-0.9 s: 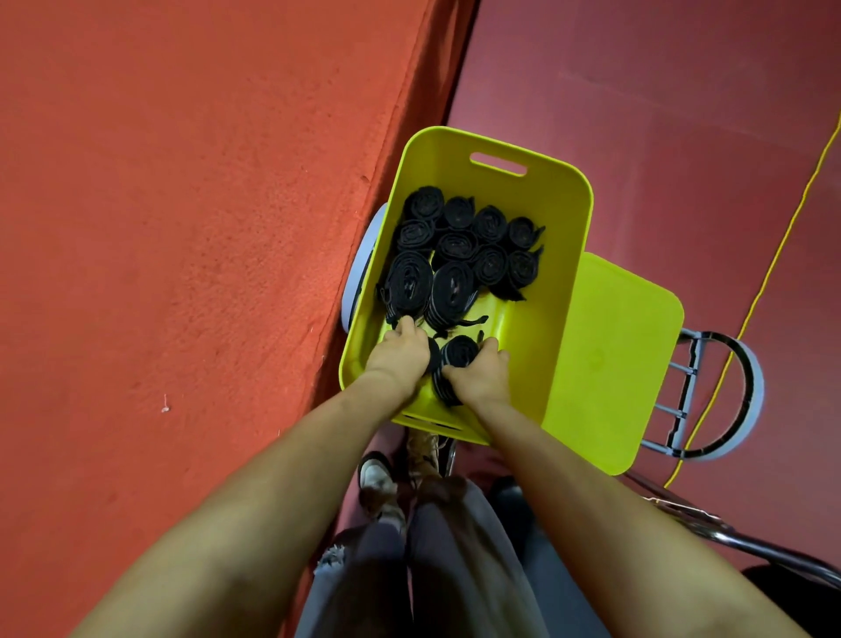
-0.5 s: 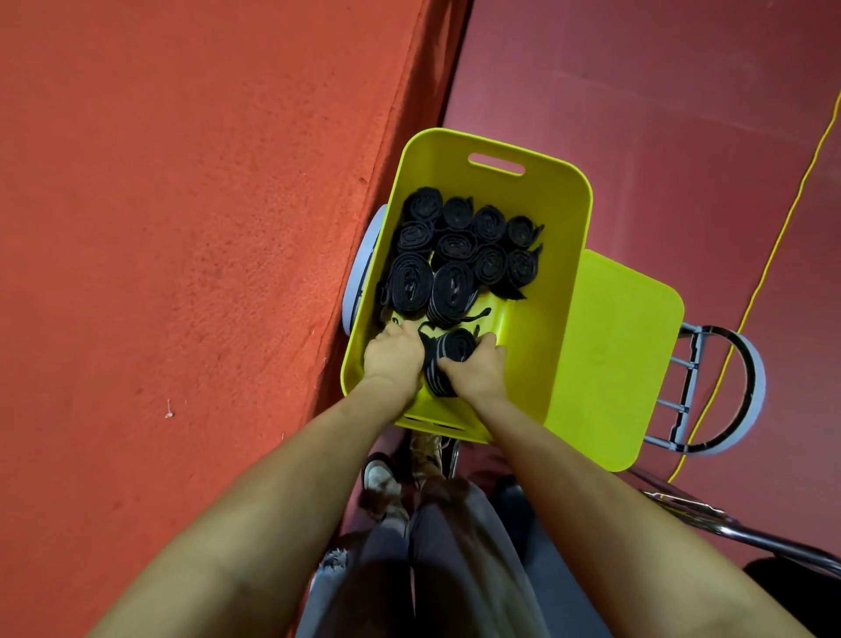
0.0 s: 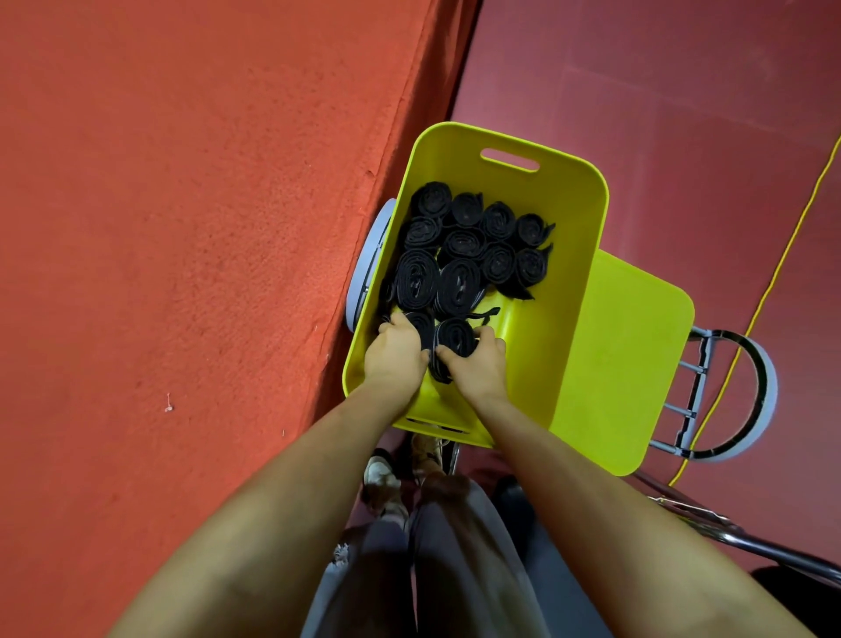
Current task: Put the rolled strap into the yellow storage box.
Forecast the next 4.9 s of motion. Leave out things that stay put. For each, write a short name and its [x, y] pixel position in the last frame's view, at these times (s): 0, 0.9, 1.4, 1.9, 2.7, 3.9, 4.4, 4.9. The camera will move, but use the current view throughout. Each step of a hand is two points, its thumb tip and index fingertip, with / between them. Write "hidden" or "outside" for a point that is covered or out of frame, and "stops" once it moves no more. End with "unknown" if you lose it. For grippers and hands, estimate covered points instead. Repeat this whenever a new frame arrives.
yellow storage box lid: [620, 360] [620, 360] [620, 360] [617, 366] [678, 381] [469, 286] [478, 288] [478, 285]
left hand: [427, 348]/[397, 322] [427, 318]/[414, 306] [619, 295]/[615, 298] [603, 338]/[571, 313] [654, 356]/[624, 293] [421, 263]/[358, 214] [437, 262]/[374, 212] [447, 228]/[396, 167]
right hand: [439, 344]/[469, 332] [481, 338]/[481, 326] [661, 331]/[656, 315] [654, 367]/[681, 367] [712, 399]/[763, 407] [565, 295]/[589, 286] [579, 294]/[590, 294] [579, 236]/[607, 223]

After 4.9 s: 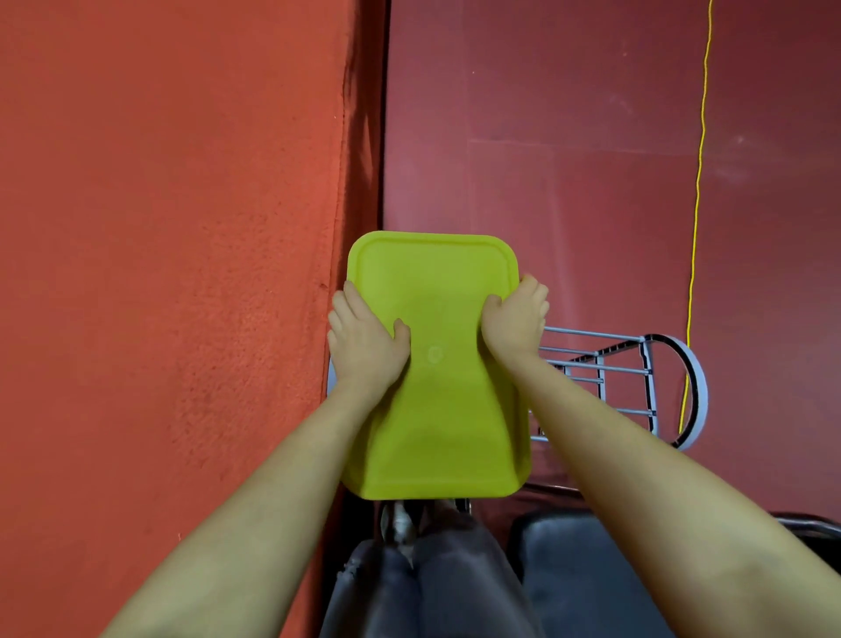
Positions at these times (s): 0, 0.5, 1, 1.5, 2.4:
left hand: [398, 320]/[345, 283] [405, 237]/[377, 237] [411, 229]/[378, 245] [407, 237]/[382, 254] [403, 370]/[338, 339]
right hand: [503, 298]/[522, 282] [457, 235]/[485, 240] [452, 236]/[483, 241] [464, 227]/[488, 241] [495, 353]/[521, 355]

